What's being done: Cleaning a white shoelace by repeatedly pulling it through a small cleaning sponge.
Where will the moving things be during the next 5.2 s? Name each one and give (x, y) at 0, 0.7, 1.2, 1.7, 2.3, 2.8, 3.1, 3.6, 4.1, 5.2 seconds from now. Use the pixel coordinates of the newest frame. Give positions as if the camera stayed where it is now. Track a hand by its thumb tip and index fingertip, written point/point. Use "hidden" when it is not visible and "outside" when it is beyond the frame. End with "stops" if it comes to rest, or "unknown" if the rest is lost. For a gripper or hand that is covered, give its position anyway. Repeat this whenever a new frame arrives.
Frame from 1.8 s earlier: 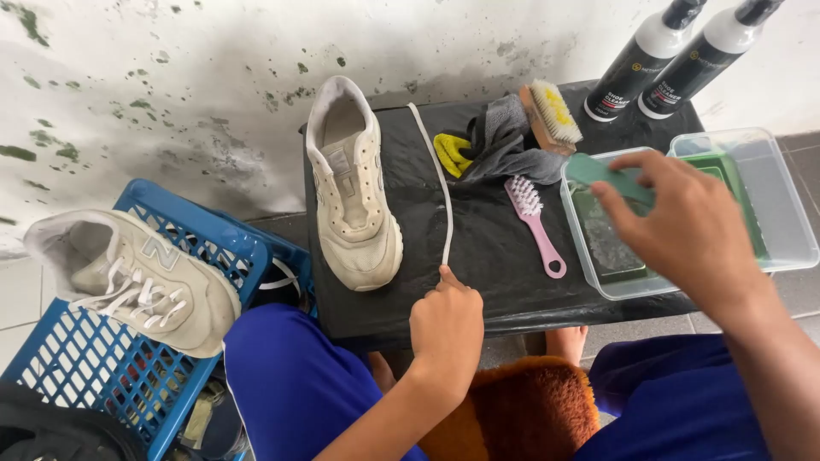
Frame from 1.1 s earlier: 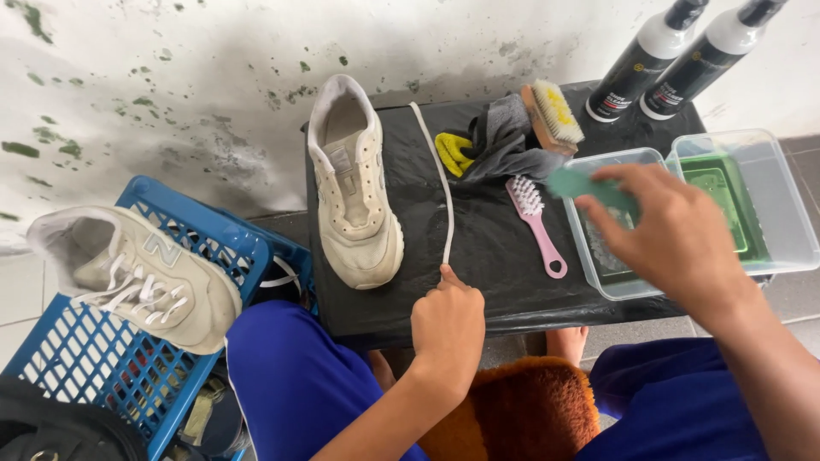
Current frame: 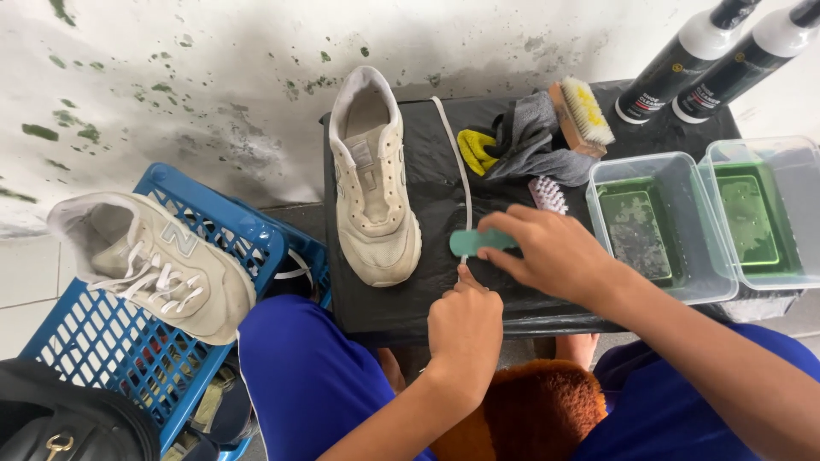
small teal scrub brush: (479, 241) (475, 240) (487, 205) (480, 238) (485, 208) (484, 242) (484, 242) (486, 230) (488, 217) (491, 208)
left hand: (464, 294)/(461, 265) (461, 288)/(459, 274) (464, 289)/(458, 285) (461, 299)/(461, 265) (466, 312)/(461, 266) (464, 299)/(462, 265) (462, 307)/(463, 265) (463, 297)/(463, 263) (461, 292)/(460, 270) (459, 296)/(459, 270)
right hand: (484, 253)/(482, 232) (480, 254)/(478, 230) (490, 218)/(494, 191) (483, 253)/(483, 229) (487, 222)/(491, 196) (486, 254)/(484, 236) (485, 256)/(482, 235) (487, 242)/(488, 223) (488, 230)/(491, 206) (490, 222)/(495, 197)

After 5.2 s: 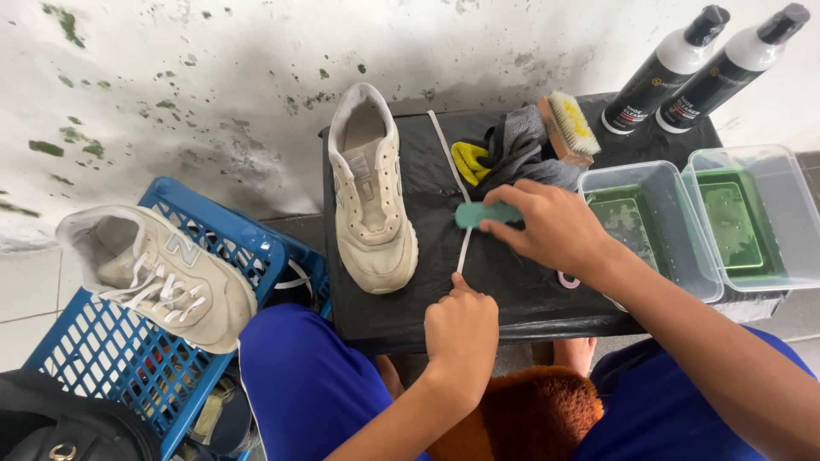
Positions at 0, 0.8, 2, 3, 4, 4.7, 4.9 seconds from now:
small teal scrub brush: (484, 214) (481, 222) (477, 247) (485, 229) (482, 230) (634, 209) (635, 205)
left hand: (456, 300)/(454, 274) (458, 307)/(457, 272) (460, 307)/(459, 274) (456, 309)/(457, 272) (460, 308)/(459, 269) (489, 300)/(459, 271) (490, 300)/(459, 271)
right hand: (484, 227)/(487, 203) (481, 237)/(483, 212) (479, 261)/(480, 239) (485, 244)/(489, 219) (480, 245)/(485, 219) (627, 218)/(647, 203) (627, 214)/(650, 201)

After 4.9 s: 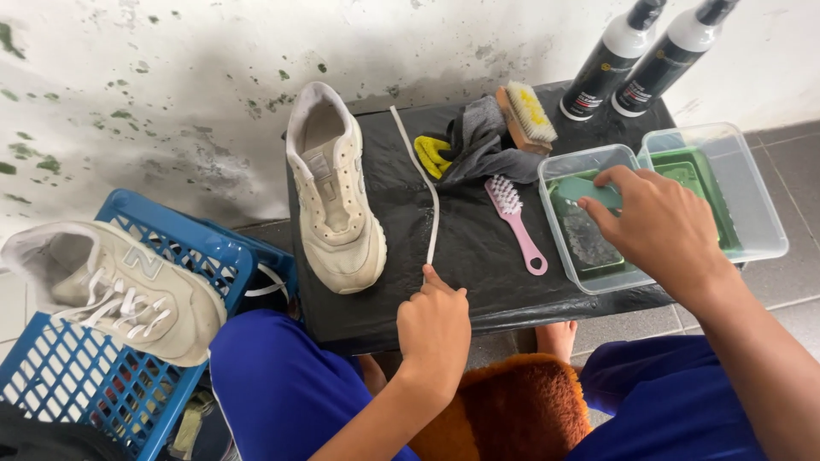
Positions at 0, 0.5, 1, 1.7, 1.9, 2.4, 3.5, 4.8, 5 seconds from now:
small teal scrub brush: (588, 191) (470, 230) (439, 244) (435, 253) (445, 211) (435, 248) (439, 227) (440, 232) (444, 221)
right hand: (580, 200)/(603, 186) (471, 245)/(475, 218) (442, 257)/(441, 233) (438, 268)/(435, 245) (447, 223)/(448, 196) (437, 263)/(436, 242) (441, 241)/(440, 216) (442, 245)/(443, 222) (445, 233)/(448, 207)

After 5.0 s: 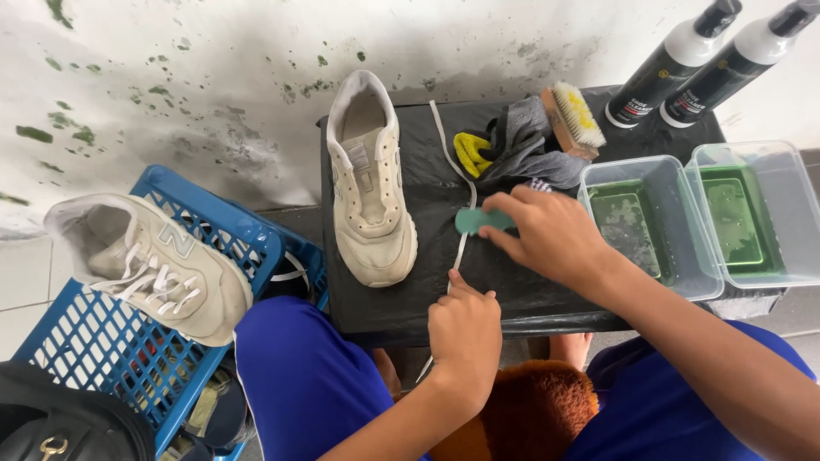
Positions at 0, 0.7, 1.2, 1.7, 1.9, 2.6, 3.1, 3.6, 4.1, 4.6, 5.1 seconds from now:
small teal scrub brush: (483, 220) (484, 217) (484, 224) (478, 244) (489, 220) (495, 214) (516, 215) (672, 184) (658, 208) (558, 217) (488, 235)
right hand: (483, 233)/(488, 207) (483, 231)/(489, 204) (483, 238)/(488, 214) (479, 258)/(479, 239) (489, 233)/(492, 208) (495, 228)/(501, 202) (514, 230)/(520, 204) (661, 192)/(681, 177) (649, 214)/(672, 203) (555, 237)/(561, 203) (487, 248)/(491, 223)

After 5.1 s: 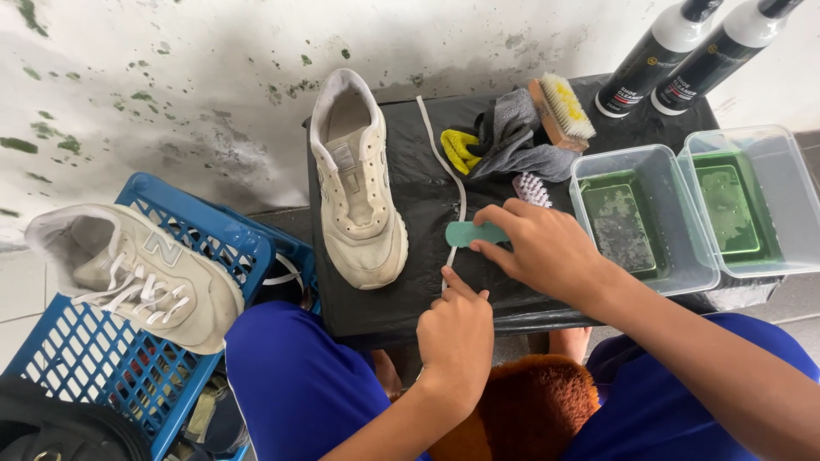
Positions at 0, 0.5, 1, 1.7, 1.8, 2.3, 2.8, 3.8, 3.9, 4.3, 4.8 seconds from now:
small teal scrub brush: (475, 233) (474, 213) (473, 223) (472, 216) (470, 237) (471, 237) (472, 223) (474, 217) (470, 237) (473, 230) (474, 226)
left hand: (481, 294)/(445, 269) (480, 299)/(454, 267) (479, 301)/(455, 267) (474, 308)/(455, 266) (472, 308)/(453, 263) (459, 320)/(454, 262) (459, 318)/(453, 263) (482, 300)/(451, 265) (481, 296)/(450, 260) (485, 300)/(450, 259) (484, 302)/(449, 262)
right hand: (475, 247)/(479, 221) (475, 227)/(481, 201) (474, 235)/(476, 213) (471, 228)/(476, 204) (471, 251)/(471, 229) (471, 250)/(474, 229) (471, 237)/(474, 214) (474, 229)/(476, 205) (472, 251)/(472, 231) (473, 243)/(474, 221) (471, 239)/(476, 214)

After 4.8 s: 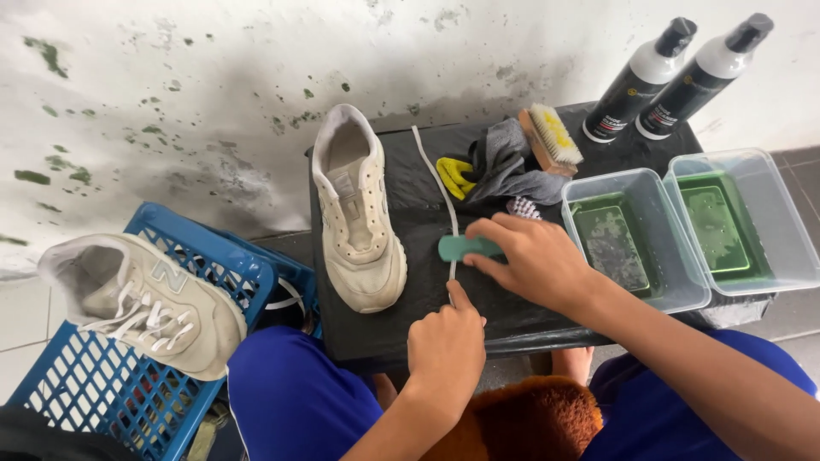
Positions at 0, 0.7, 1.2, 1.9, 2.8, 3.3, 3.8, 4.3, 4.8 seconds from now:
small teal scrub brush: (469, 247) (465, 255) (465, 247) (537, 219) (610, 213) (470, 256) (459, 241) (460, 231) (452, 255)
right hand: (467, 260)/(471, 235) (466, 263)/(468, 239) (464, 260)/(470, 236) (530, 233)/(543, 206) (601, 219)/(623, 205) (470, 270)/(471, 246) (459, 255)/(462, 229) (459, 244)/(463, 220) (452, 268)/(451, 245)

